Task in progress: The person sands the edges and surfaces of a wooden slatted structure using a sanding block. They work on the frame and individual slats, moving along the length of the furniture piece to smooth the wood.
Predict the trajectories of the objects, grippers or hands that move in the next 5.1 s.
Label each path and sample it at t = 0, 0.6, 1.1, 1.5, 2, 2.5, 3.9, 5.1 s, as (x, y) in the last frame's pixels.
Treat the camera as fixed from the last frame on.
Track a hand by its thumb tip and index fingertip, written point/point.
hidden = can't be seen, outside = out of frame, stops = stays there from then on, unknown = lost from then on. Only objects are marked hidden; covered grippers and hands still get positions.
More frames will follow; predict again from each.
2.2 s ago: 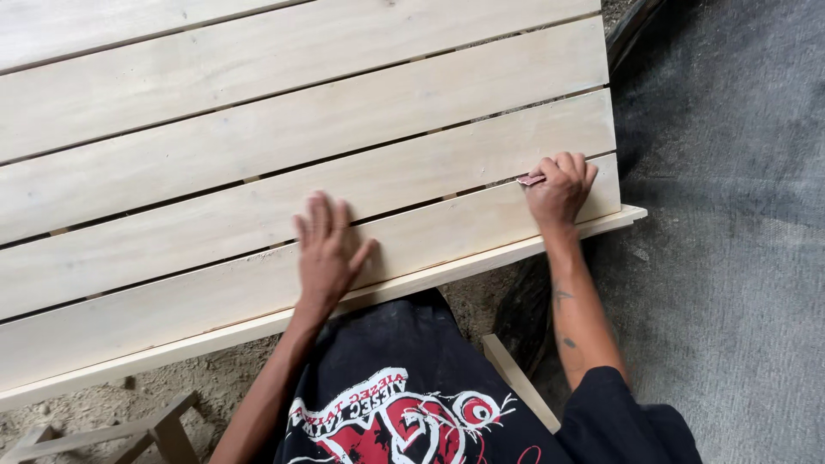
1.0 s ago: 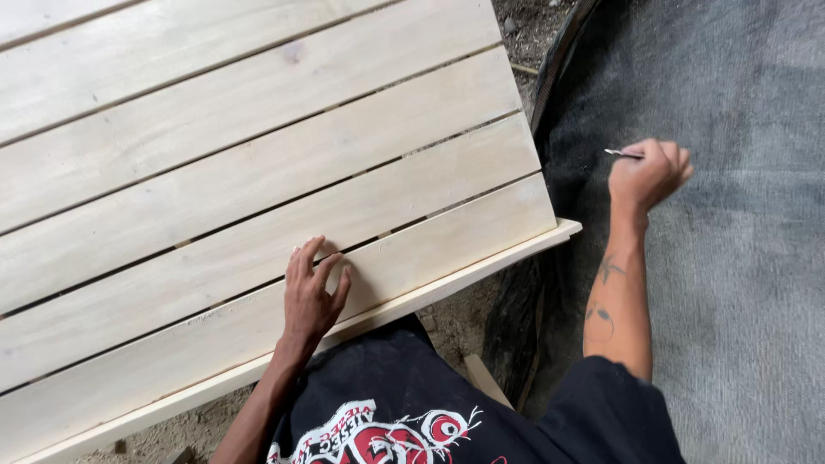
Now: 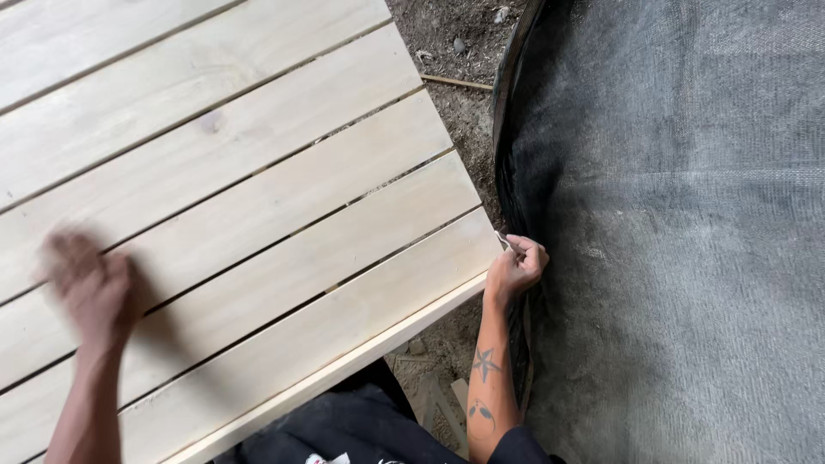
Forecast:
small folded pinkish sandpaper: (508, 245) (512, 251) (511, 248) (515, 245) (270, 256) (229, 269) (259, 254) (154, 305)
left hand: (131, 254)/(86, 232) (523, 215)/(516, 189) (180, 286)/(125, 278) (437, 244)/(432, 204) (121, 365)/(71, 354) (7, 411)/outside outside outside
right hand: (515, 245)/(508, 239) (516, 250)/(512, 243) (515, 247)/(511, 241) (518, 247)/(513, 241) (291, 248)/(276, 251) (242, 259)/(234, 266) (261, 246)/(259, 252) (168, 310)/(152, 310)

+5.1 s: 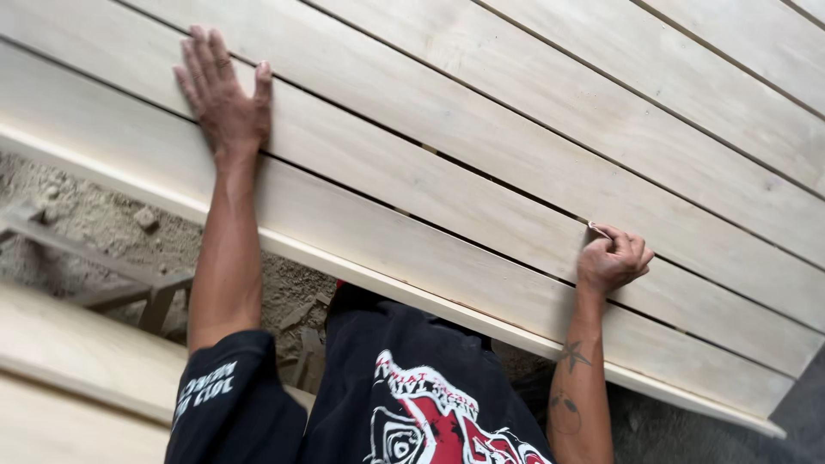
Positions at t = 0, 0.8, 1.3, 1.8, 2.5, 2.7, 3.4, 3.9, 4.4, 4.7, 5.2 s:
small folded pinkish sandpaper: (598, 231) (520, 198) (447, 174) (671, 306) (500, 203) (440, 160) (424, 159) (276, 96) (315, 89) (409, 77) (277, 3)
left hand: (262, 66)/(207, 33) (214, 30)/outside (213, 30)/(154, 1) (403, 122)/(364, 77) (251, 72)/(197, 43) (172, 44)/(110, 22) outside outside outside outside outside
right hand: (606, 244)/(593, 232) (530, 201)/(520, 197) (467, 179)/(463, 174) (666, 310)/(671, 300) (509, 219)/(509, 201) (447, 169)/(445, 154) (427, 162)/(422, 150) (284, 99)/(279, 84) (320, 96)/(313, 79) (415, 91)/(409, 75) (288, 14)/(289, 2)

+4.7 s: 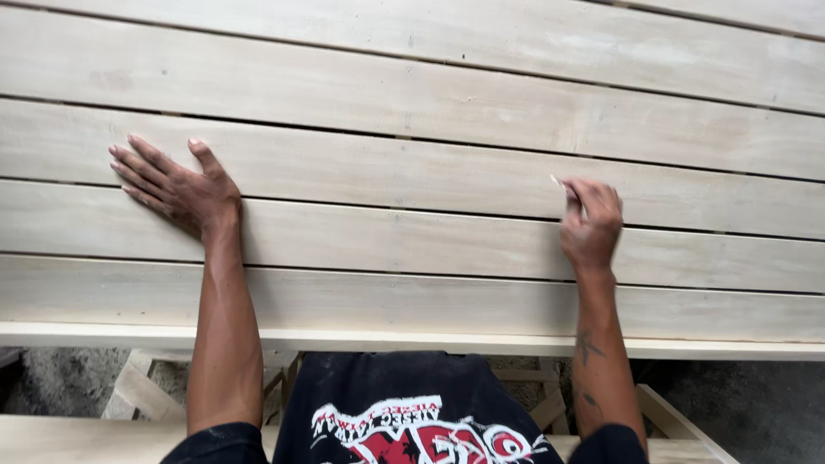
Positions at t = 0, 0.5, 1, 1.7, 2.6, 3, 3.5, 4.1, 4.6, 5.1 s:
small folded pinkish sandpaper: (561, 184) (417, 153) (417, 154) (542, 169) (537, 175) (368, 144) (264, 126) (366, 142) (491, 211) (489, 221)
left hand: (191, 143)/(126, 142) (195, 151)/(132, 150) (193, 150)/(131, 149) (191, 152)/(128, 152) (409, 152)/(387, 109) outside outside outside (448, 239)/(461, 199) outside
right hand: (570, 195)/(561, 184) (427, 158)/(428, 150) (439, 155)/(440, 154) (537, 161)/(534, 163) (548, 184)/(539, 169) (370, 146)/(361, 140) (265, 131)/(261, 129) (362, 138)/(355, 137) (495, 217)/(494, 204) (490, 227)/(489, 210)

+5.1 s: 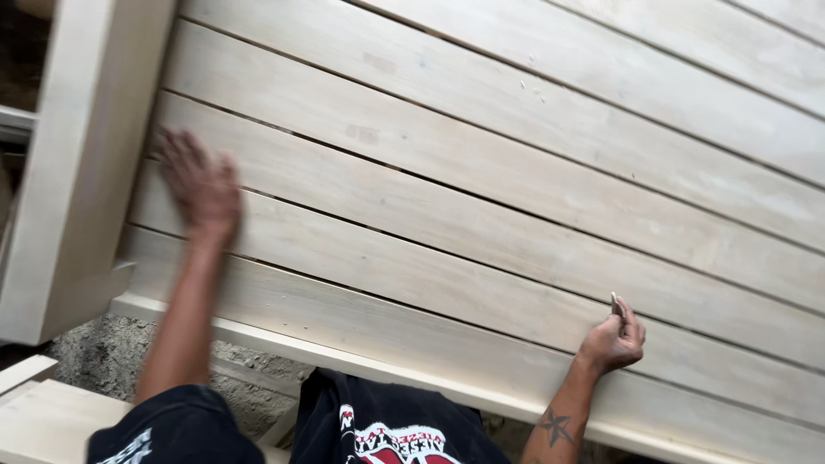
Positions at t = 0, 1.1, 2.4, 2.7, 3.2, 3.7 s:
small folded pinkish sandpaper: (616, 308) (242, 128) (189, 108) (365, 159) (378, 95) (225, 40)
left hand: (227, 151)/(180, 123) (215, 156)/(176, 120) (188, 150)/(176, 128) (215, 135)/(187, 104) (368, 153)/(363, 106) (235, 100)/(197, 61)
right hand: (615, 314)/(618, 298) (249, 127)/(251, 117) (200, 116)/(202, 101) (363, 158)/(361, 152) (383, 99)/(378, 88) (242, 54)/(235, 36)

